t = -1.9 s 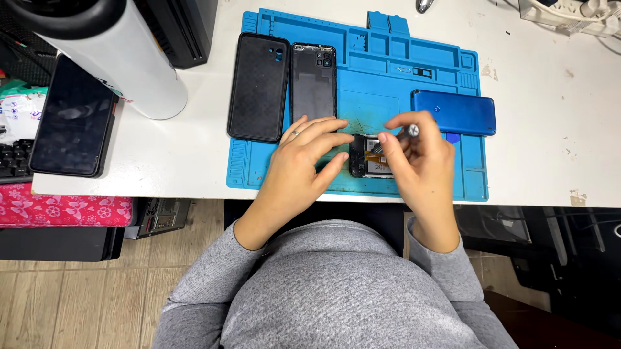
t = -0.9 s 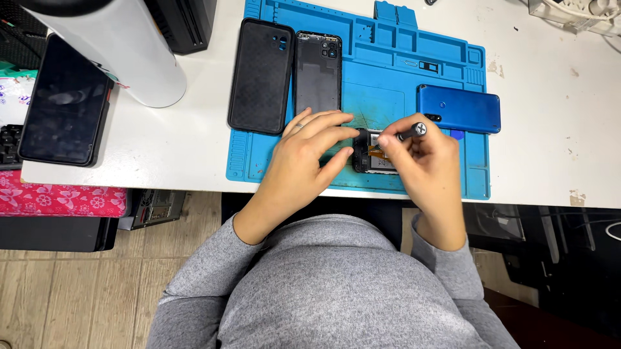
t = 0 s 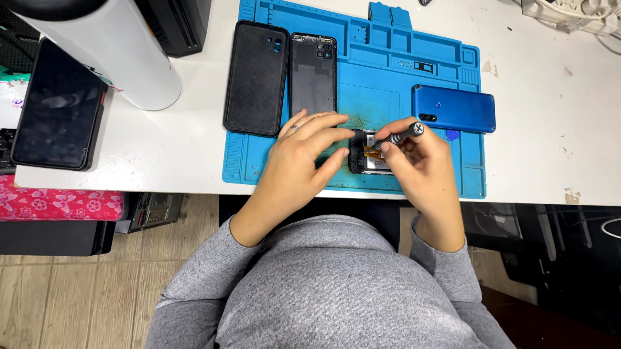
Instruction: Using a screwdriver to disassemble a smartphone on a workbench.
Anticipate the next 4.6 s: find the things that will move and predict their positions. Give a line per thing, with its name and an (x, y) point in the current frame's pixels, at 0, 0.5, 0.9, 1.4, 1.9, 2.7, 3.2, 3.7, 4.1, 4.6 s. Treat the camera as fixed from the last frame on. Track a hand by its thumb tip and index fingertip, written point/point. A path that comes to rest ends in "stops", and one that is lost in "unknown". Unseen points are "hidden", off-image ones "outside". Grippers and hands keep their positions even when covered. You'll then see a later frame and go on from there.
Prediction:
black precision screwdriver: (394, 139) (419, 133) (407, 135) (401, 138) (396, 140) (389, 137) (395, 136) stops
right hand: (383, 142)/(379, 136) (414, 125)/(406, 125) (400, 126)/(391, 132) (395, 129)/(390, 133) (382, 133)/(379, 133) (385, 133)/(389, 131) (389, 133)/(389, 131) (375, 138)/(390, 135) (374, 135)/(382, 132) (382, 136)/(382, 134)

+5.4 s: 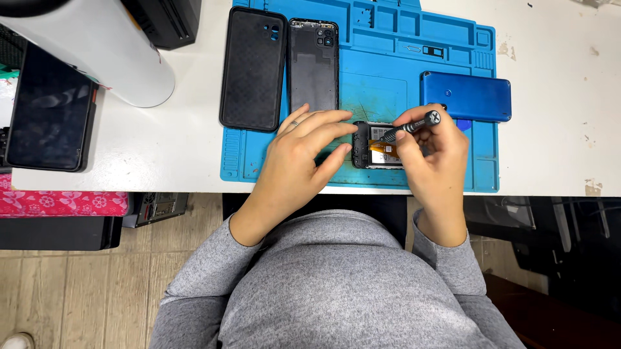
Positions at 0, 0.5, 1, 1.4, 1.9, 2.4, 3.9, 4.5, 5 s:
black precision screwdriver: (406, 130) (405, 138) (402, 174) (405, 169) (448, 124) outside (408, 115) (406, 115) (390, 107)
right hand: (402, 130)/(398, 122) (399, 141)/(396, 135) (397, 172)/(400, 167) (401, 169)/(405, 163) (443, 125)/(451, 111) (416, 6)/outside (406, 112)/(406, 109) (403, 112)/(402, 108) (379, 100)/(371, 107)

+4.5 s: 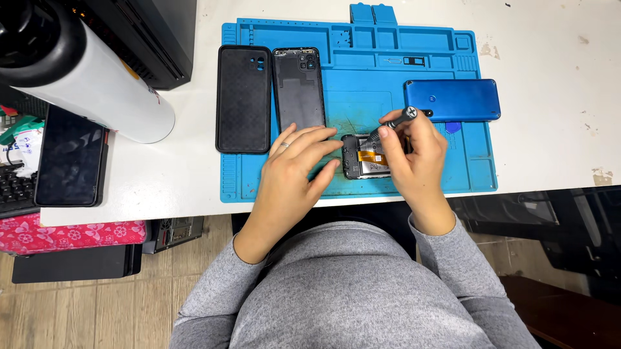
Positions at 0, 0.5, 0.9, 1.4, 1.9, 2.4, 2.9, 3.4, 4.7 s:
black precision screwdriver: (388, 127) (370, 122) (365, 111) (369, 118) (373, 121) (365, 116) (375, 121) (379, 119) (381, 135)
left hand: (336, 162)/(343, 146) (336, 162)/(343, 145) (336, 161)/(343, 145) (337, 159)/(343, 142) (339, 152)/(339, 126) (362, 134)/(363, 121) (373, 144)/(362, 129) (371, 148)/(361, 131) (356, 185)/(343, 143)
right hand: (386, 124)/(384, 121) (358, 117)/(353, 124) (360, 124)/(369, 110) (358, 115)/(355, 119) (364, 121)/(351, 125) (369, 120)/(373, 118) (373, 122)/(381, 126) (362, 127)/(375, 119) (368, 133)/(367, 132)

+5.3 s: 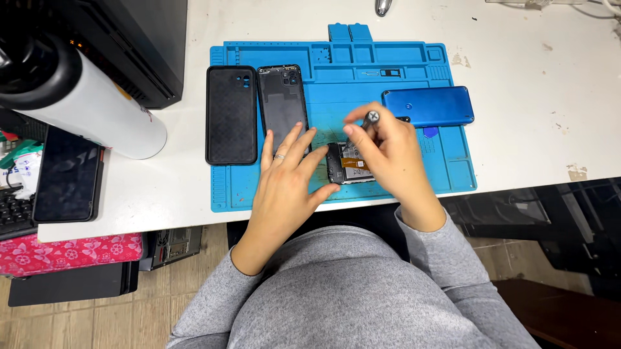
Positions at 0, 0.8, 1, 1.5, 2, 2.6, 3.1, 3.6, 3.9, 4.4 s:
black precision screwdriver: (361, 130) (352, 140) (361, 138) (362, 137) (368, 140) (369, 136) (371, 137) (364, 129) (358, 135) (358, 146)
right hand: (350, 129)/(349, 126) (352, 145)/(343, 140) (345, 137)/(348, 137) (349, 137)/(348, 133) (354, 142)/(352, 135) (363, 139)/(362, 132) (362, 135)/(363, 131) (356, 130)/(358, 125) (351, 141)/(346, 133) (347, 151)/(343, 146)

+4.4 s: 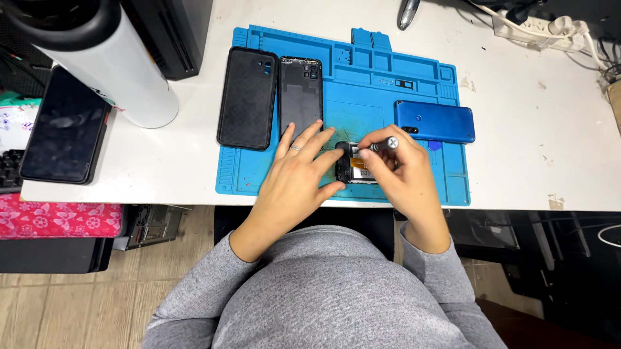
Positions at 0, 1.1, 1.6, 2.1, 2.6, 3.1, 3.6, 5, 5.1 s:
black precision screwdriver: (376, 146) (383, 156) (386, 171) (384, 172) (385, 172) (385, 169) (383, 170) (406, 74) (400, 78)
right hand: (363, 150)/(361, 144) (374, 152)/(370, 149) (387, 167)/(379, 164) (385, 168)/(375, 165) (386, 168)/(377, 164) (384, 165)/(376, 159) (381, 166)/(373, 160) (404, 66)/(400, 70) (399, 71)/(396, 74)

